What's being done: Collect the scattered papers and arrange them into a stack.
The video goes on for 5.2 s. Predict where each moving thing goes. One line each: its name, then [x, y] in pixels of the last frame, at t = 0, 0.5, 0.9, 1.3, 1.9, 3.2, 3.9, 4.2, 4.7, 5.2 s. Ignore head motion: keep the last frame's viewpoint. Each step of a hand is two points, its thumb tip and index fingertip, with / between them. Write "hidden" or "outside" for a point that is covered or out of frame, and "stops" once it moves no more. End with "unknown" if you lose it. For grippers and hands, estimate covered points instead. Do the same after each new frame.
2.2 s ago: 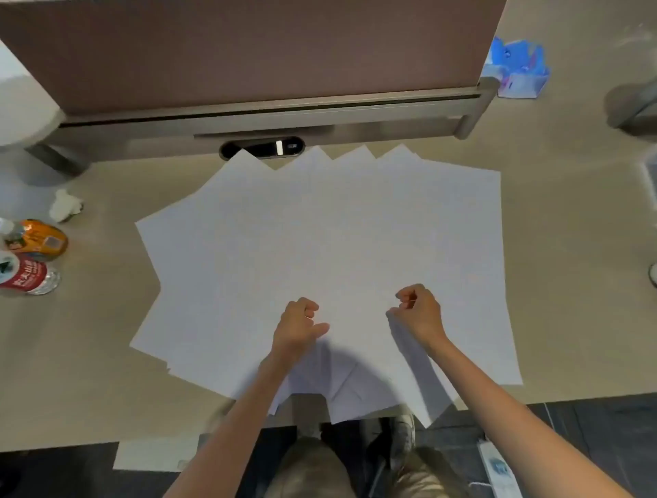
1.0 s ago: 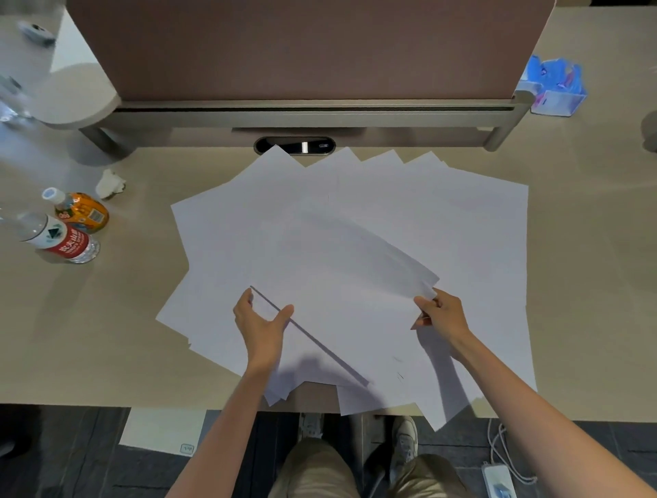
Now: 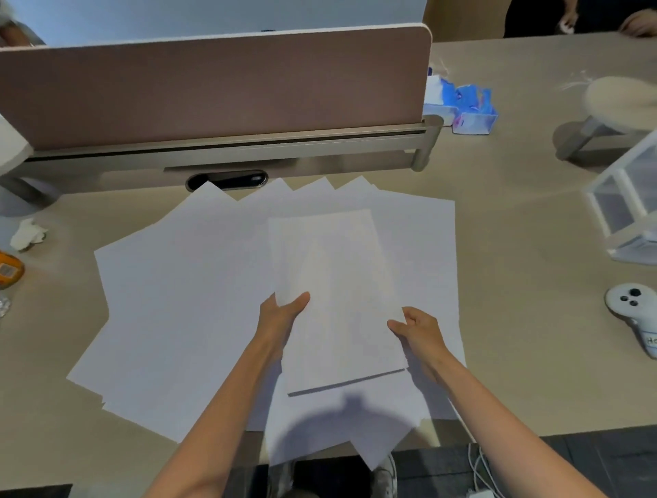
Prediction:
stack of white paper sheets: [334, 298] [390, 276] [401, 272] [409, 271] [424, 273] [465, 223] [421, 190] [368, 236] [322, 282] [312, 310]
left hand: [307, 295]/[301, 287] [348, 287]/[346, 277] [357, 284]/[358, 278] [373, 285]/[376, 269] [359, 305]/[345, 284] [397, 267]/[370, 250] [360, 199]/[367, 202] [315, 254]/[331, 261] [259, 274]/[273, 287] [245, 265]/[264, 279]
right hand: [392, 328]/[394, 330] [441, 303]/[444, 296] [448, 281]/[469, 284] [440, 269]/[442, 259] [458, 285]/[455, 270] [508, 253]/[504, 234] [473, 199]/[464, 179] [410, 243]/[403, 226] [358, 289]/[356, 286] [348, 312]/[344, 308]

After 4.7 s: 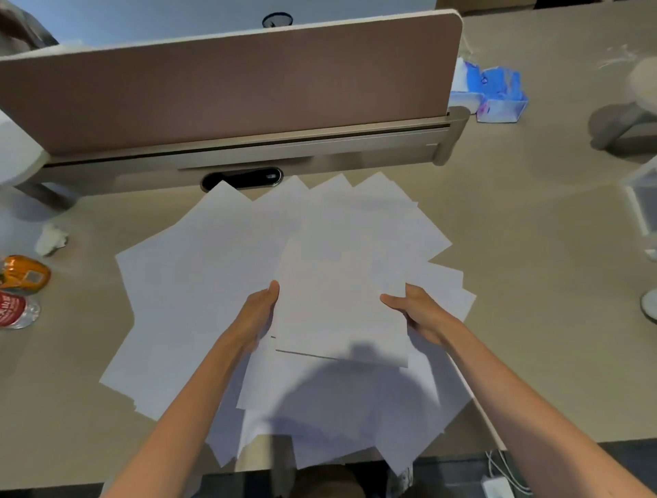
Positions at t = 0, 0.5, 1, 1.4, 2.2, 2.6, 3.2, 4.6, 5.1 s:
stack of white paper sheets: [342, 287] [330, 315] [339, 313] [336, 326] [357, 369] [364, 373] [349, 370] [347, 322] [367, 304]
left hand: [278, 283]/[292, 294] [264, 272]/[283, 285] [312, 295]/[302, 295] [299, 324]/[297, 317] [310, 384]/[297, 384] [317, 392]/[306, 402] [305, 385]/[302, 376] [290, 318]/[270, 319] [315, 304]/[301, 294]
right hand: [379, 297]/[376, 292] [370, 321]/[365, 315] [369, 305]/[372, 311] [415, 324]/[413, 319] [443, 365]/[457, 361] [425, 349]/[437, 356] [405, 299]/[401, 312] [414, 310]/[416, 299] [414, 275]/[398, 282]

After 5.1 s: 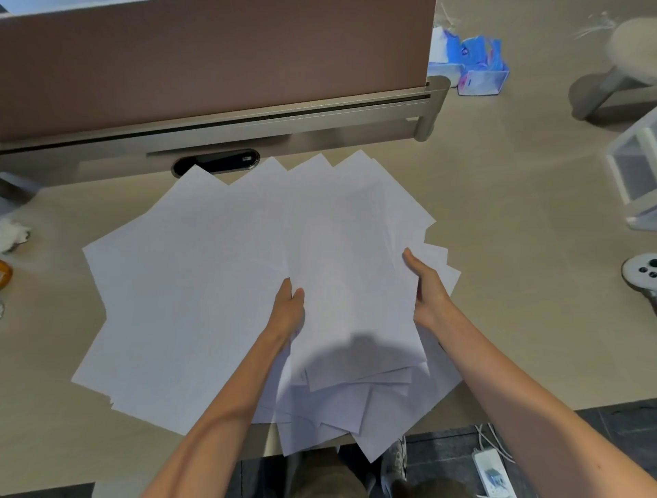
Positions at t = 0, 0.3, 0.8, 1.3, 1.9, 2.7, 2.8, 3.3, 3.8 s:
stack of white paper sheets: [351, 285] [352, 285] [371, 269] [350, 270] [331, 305] [351, 286] [353, 285] [355, 276] [354, 280]
left hand: [298, 288]/[283, 279] [303, 289]/[304, 280] [257, 305]/[243, 293] [238, 311]/[206, 323] [234, 289]/[237, 285] [322, 265]/[317, 264] [324, 267]/[318, 264] [309, 269]/[268, 257] [290, 274]/[303, 276]
right hand: [397, 252]/[381, 260] [381, 287]/[387, 276] [404, 283]/[410, 273] [398, 280]/[404, 273] [385, 297]/[386, 285] [372, 280]/[378, 273] [375, 284]/[376, 272] [384, 278]/[381, 267] [392, 280]/[386, 266]

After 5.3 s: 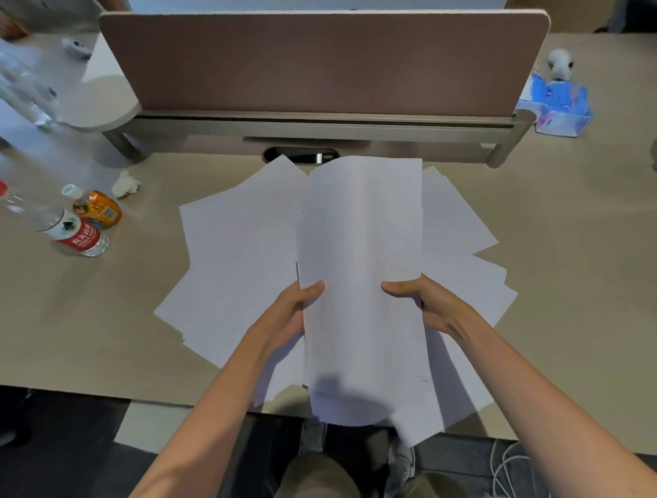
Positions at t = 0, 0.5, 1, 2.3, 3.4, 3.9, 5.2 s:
stack of white paper sheets: [362, 290] [312, 289] [319, 291] [299, 278] [312, 289] [331, 295] [334, 297]
left hand: [326, 284]/[334, 276] [273, 274]/[272, 267] [217, 277]/[193, 264] [198, 215]/[204, 218] [267, 267]/[266, 265] [258, 277]/[246, 270] [243, 269]/[225, 249]
right hand: [385, 289]/[381, 282] [348, 284]/[348, 283] [352, 290]/[353, 288] [359, 296]/[364, 293] [370, 280]/[366, 284] [366, 304]/[372, 294] [371, 304]/[375, 295]

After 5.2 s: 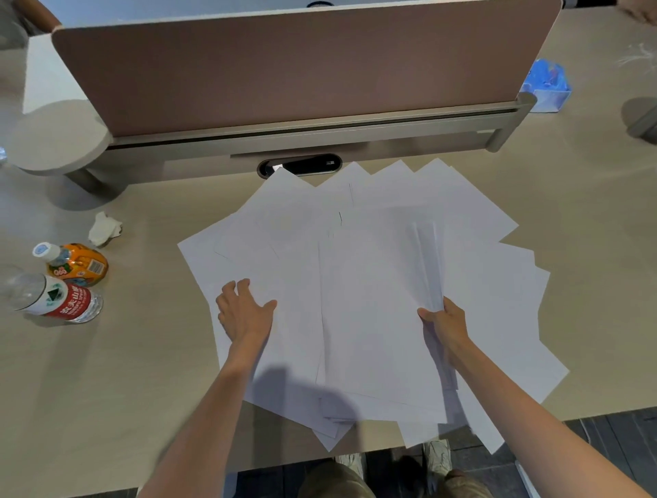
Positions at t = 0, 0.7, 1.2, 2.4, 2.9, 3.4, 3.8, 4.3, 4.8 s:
stack of white paper sheets: [380, 313] [356, 312] [343, 323] [311, 302] [354, 301] [362, 303] [362, 306] [371, 302] [373, 296]
left hand: [273, 302]/[245, 284] [265, 287]/[260, 302] [276, 303]/[268, 303] [277, 303]/[272, 299] [319, 301]/[313, 297] [331, 307]/[318, 304] [331, 308]/[318, 305] [332, 309]/[320, 305] [328, 303]/[319, 296]
right hand: [423, 314]/[424, 303] [399, 310]/[401, 301] [392, 323]/[395, 313] [362, 293]/[375, 301] [449, 305]/[478, 289] [464, 300]/[489, 290] [463, 297]/[482, 292] [452, 291]/[482, 298] [466, 312]/[464, 312]

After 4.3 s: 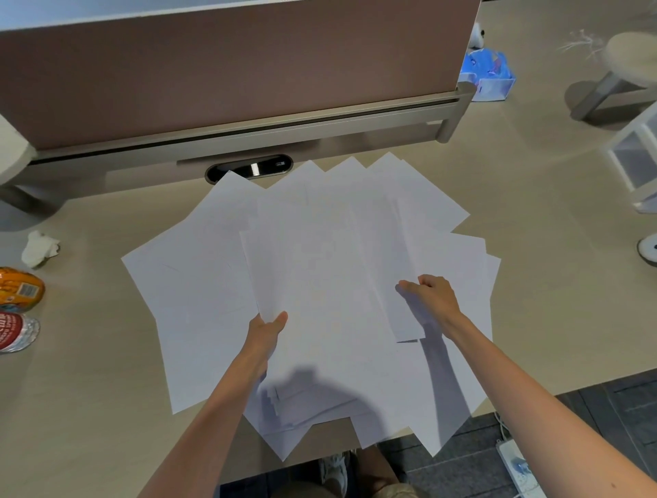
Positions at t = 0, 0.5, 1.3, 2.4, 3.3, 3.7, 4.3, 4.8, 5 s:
stack of white paper sheets: [323, 303] [326, 297] [358, 299] [338, 325] [335, 329] [337, 328] [340, 323] [346, 295] [358, 284]
left hand: [285, 314]/[275, 310] [280, 307]/[272, 301] [326, 294]/[319, 290] [299, 330]/[298, 313] [303, 335]/[292, 317] [304, 337]/[296, 319] [302, 337]/[293, 320] [301, 304]/[293, 284] [314, 286]/[307, 267]
right hand: [402, 285]/[429, 290] [418, 306]/[417, 305] [400, 290]/[399, 288] [385, 314]/[405, 315] [433, 308]/[447, 317] [430, 313]/[454, 315] [414, 304]/[431, 287] [437, 298]/[431, 288] [438, 288]/[433, 281]

